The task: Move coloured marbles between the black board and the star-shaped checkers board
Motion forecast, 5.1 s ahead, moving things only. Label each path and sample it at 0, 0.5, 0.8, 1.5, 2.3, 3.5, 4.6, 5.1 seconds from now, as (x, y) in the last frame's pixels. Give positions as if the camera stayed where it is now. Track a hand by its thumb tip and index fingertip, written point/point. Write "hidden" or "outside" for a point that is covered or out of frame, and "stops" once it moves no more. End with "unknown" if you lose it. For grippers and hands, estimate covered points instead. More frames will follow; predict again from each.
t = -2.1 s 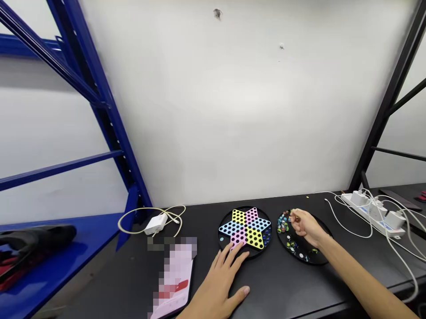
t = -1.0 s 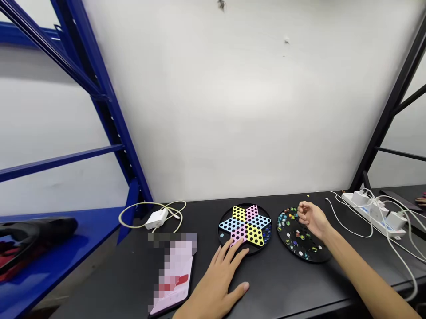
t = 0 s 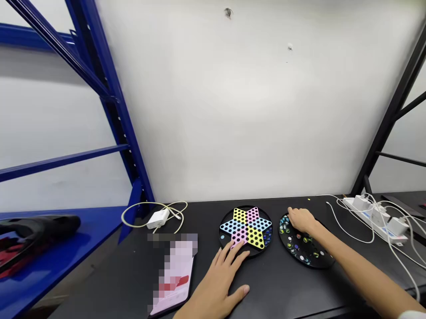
right hand: (290, 215)/(292, 215) (261, 212)/(260, 212) (294, 207)/(290, 208) (300, 206)/(296, 205) (292, 231)/(291, 230) (331, 251)/(336, 252) (292, 211)/(295, 217) (260, 210)/(256, 211)

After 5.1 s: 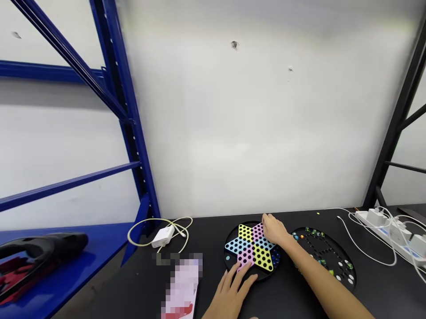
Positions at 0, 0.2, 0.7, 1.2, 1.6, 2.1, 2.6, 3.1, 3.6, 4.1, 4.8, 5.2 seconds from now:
handful of teal marbles: (296, 237) (296, 237) (296, 237) (295, 239) (298, 236) (298, 234) (308, 227) (298, 238) (309, 230) (297, 245) (316, 235) (312, 258)
right hand: (268, 225)/(264, 226) (269, 229)/(264, 230) (287, 219)/(284, 216) (301, 239)/(295, 234) (297, 235)/(296, 235) (295, 231)/(298, 235) (304, 217)/(303, 224) (290, 237)/(292, 241) (302, 218)/(302, 227) (292, 247)/(289, 248) (309, 223)/(315, 236) (310, 262)/(309, 263)

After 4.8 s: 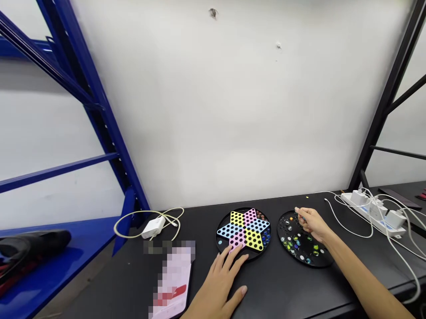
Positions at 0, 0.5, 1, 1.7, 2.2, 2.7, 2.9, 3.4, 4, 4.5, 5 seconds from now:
handful of teal marbles: (301, 217) (298, 237) (311, 234) (304, 245) hidden hidden hidden hidden (241, 248) stops
left hand: (240, 284)/(248, 255) (239, 280)/(249, 255) (238, 279)/(250, 255) (236, 276)/(245, 249) (233, 270)/(239, 243) (231, 264)/(236, 248) (232, 265)/(238, 250) (233, 265)/(239, 251) (235, 267)/(240, 252) (237, 271)/(244, 257) (237, 272)/(244, 263)
right hand: (296, 207)/(301, 217) (297, 240)/(296, 242) (308, 225)/(311, 237) (294, 242)/(297, 251) (238, 252)/(241, 248) (228, 251)/(230, 248) (233, 258)/(232, 252) (228, 267)/(227, 244) (310, 215)/(306, 211) (299, 213)/(296, 210) (297, 202)/(297, 202)

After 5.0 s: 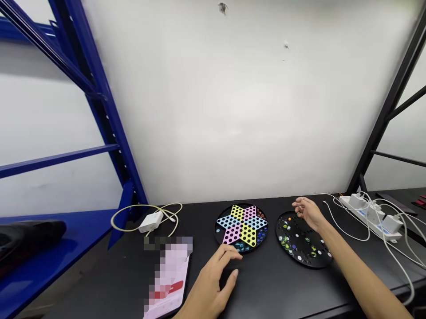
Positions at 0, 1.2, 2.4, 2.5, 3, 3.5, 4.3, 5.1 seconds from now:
handful of green marbles: (299, 208) (293, 227) (309, 225) (308, 228) (308, 253) (314, 213) (304, 212) (238, 202)
left hand: (235, 271)/(241, 262) (236, 273)/(243, 267) (237, 273)/(243, 268) (238, 273)/(243, 268) (239, 275)/(244, 273) (244, 284)/(250, 282) (245, 284)/(251, 284) (239, 290)/(249, 285)
right hand: (296, 204)/(296, 204) (290, 212)/(291, 221) (303, 219)/(312, 232) (303, 223)/(313, 236) (302, 256)/(305, 261) (310, 205)/(314, 215) (299, 206)/(303, 213) (237, 200)/(239, 203)

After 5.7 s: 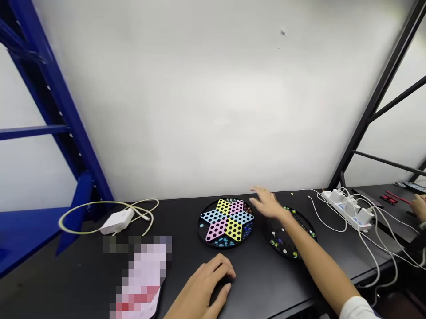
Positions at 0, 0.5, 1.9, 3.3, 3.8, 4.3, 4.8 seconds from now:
handful of yellow-green marbles: hidden (294, 211) (301, 213) (292, 240) (278, 245) (282, 238) (263, 236)
right hand: (252, 199)/(251, 190) (293, 212)/(291, 211) (298, 215)/(296, 216) (291, 240)/(296, 246) (275, 246)/(279, 252) (277, 234)/(290, 249) (262, 236)/(263, 241)

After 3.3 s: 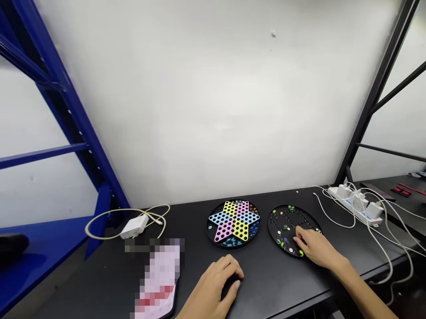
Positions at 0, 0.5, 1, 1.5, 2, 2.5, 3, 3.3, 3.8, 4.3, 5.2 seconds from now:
handful of yellow-green marbles: (299, 237) (284, 242) (288, 236) (269, 234) (270, 234) (272, 209) (236, 199) (216, 208) (214, 209) hidden hidden
left hand: (238, 281)/(244, 282) (238, 281)/(244, 281) (238, 282)/(243, 282) (238, 282)/(243, 281) (237, 282)/(242, 282) (236, 284)/(242, 283) (236, 283)/(243, 283) (235, 287)/(242, 286) (238, 286)/(243, 285) (241, 278)/(243, 280) (228, 210)/(229, 212)
right hand: (297, 237)/(303, 243) (282, 243)/(286, 249) (283, 232)/(297, 246) (268, 233)/(270, 239) (267, 233)/(272, 240) (271, 212)/(270, 208) (234, 201)/(236, 200) (212, 210)/(216, 207) (209, 212)/(212, 210) (212, 202)/(221, 201) (281, 208)/(281, 204)

